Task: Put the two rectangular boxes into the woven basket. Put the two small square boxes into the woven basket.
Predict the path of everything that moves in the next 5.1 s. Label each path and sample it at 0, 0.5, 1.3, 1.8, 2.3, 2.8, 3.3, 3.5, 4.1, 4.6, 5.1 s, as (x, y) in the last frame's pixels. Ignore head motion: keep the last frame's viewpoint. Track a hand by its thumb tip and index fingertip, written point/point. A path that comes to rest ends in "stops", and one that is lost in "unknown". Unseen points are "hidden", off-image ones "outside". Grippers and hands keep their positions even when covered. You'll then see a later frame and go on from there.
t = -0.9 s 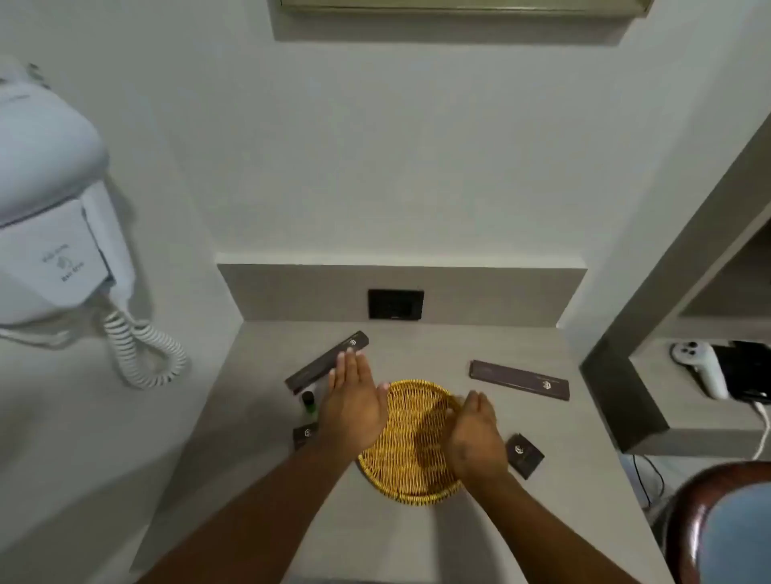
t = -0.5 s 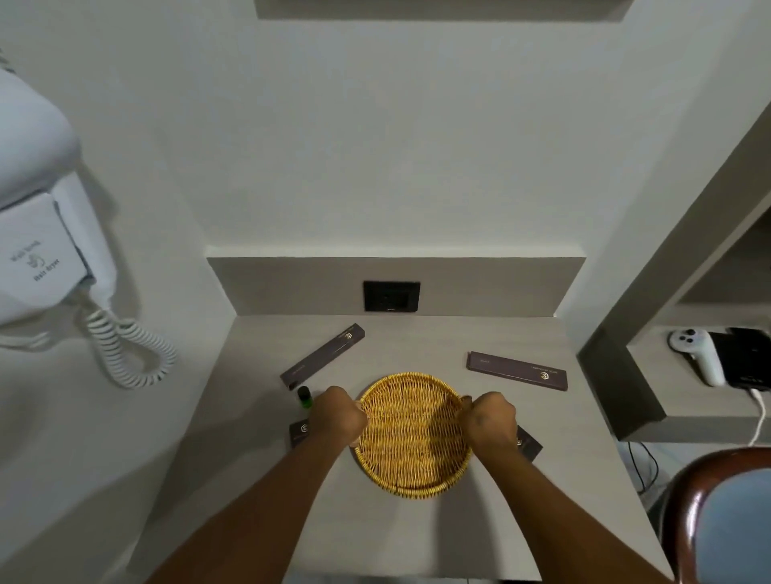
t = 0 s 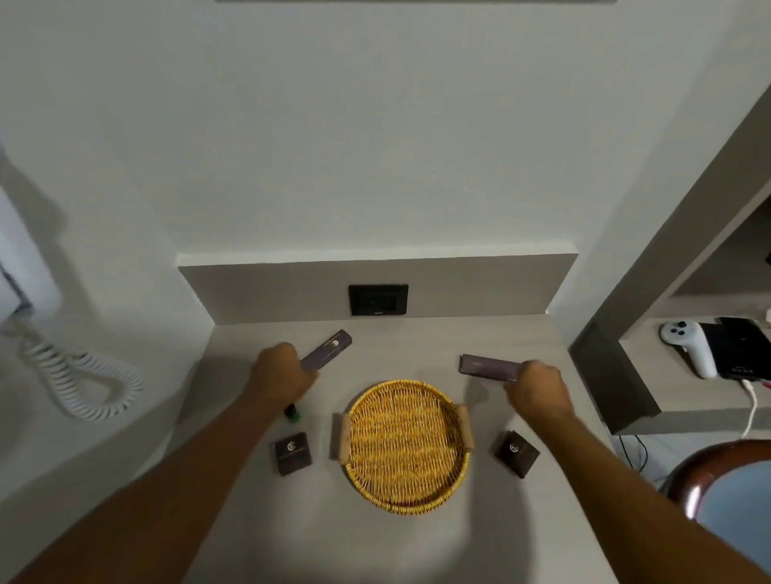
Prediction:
narrow long brown box: (313, 360) (312, 364) (322, 338) (370, 395) (371, 414) (373, 414) (373, 426) stops
wide long brown box: (506, 371) (506, 369) (491, 341) (441, 401) (443, 422) (440, 426) (439, 408) stops
small square brown box: (292, 453) (292, 453) (292, 453) (292, 453) (292, 453) (292, 453) (292, 453) (296, 453) (307, 453) (316, 440) (426, 473)
small square dark box: (517, 454) (517, 454) (517, 454) (517, 454) (517, 454) (517, 454) (517, 454) (517, 454) (513, 419) (510, 391) (407, 415)
left hand: (316, 373)/(292, 373) (296, 390)/(278, 373) (319, 361)/(307, 347) (381, 423)/(372, 414) (377, 434)/(372, 426) (375, 440)/(371, 431) (370, 394)/(356, 402) (319, 441)/(313, 427) (298, 466)/(306, 442) (306, 453)/(321, 440) (408, 474)/(418, 474)
right hand: (513, 383)/(519, 387) (544, 383)/(538, 376) (499, 386)/(509, 367) (429, 416)/(428, 409) (427, 429)/(424, 422) (425, 434)/(424, 424) (453, 402)/(453, 397) (508, 430)/(506, 416) (508, 453)/(510, 431) (503, 400)/(503, 384) (413, 427)/(404, 407)

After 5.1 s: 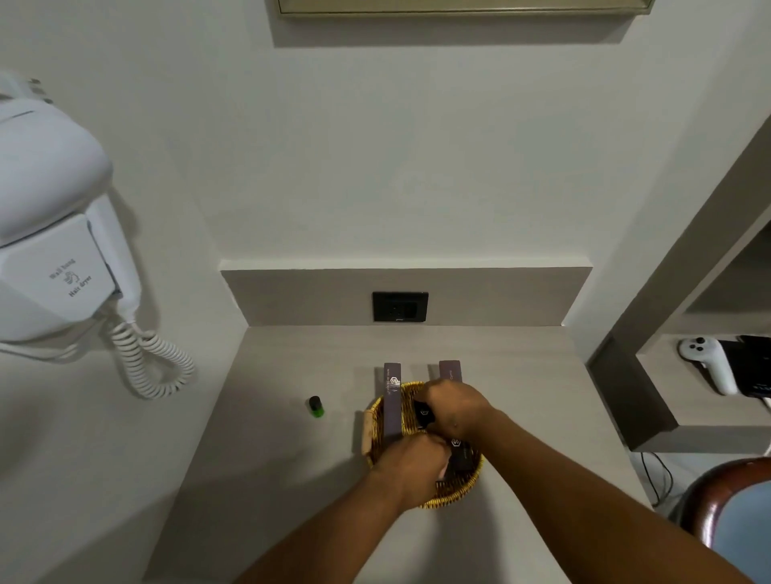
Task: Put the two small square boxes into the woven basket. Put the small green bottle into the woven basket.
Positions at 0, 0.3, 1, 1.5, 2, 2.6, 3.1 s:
small green bottle: (316, 406) (316, 406) (318, 406) (319, 406) (414, 368) (423, 392) (421, 391)
left hand: (425, 466)/(435, 467) (424, 468)/(432, 469) (374, 394)/(374, 382) (307, 407)/(311, 407) (409, 375)/(408, 367) (412, 395)/(412, 388) (412, 396)/(412, 379)
right hand: (431, 424)/(422, 406) (427, 429)/(421, 413) (492, 375)/(493, 353) (498, 440)/(507, 412) (498, 438)/(507, 410) (499, 437)/(508, 409) (504, 429)/(513, 405)

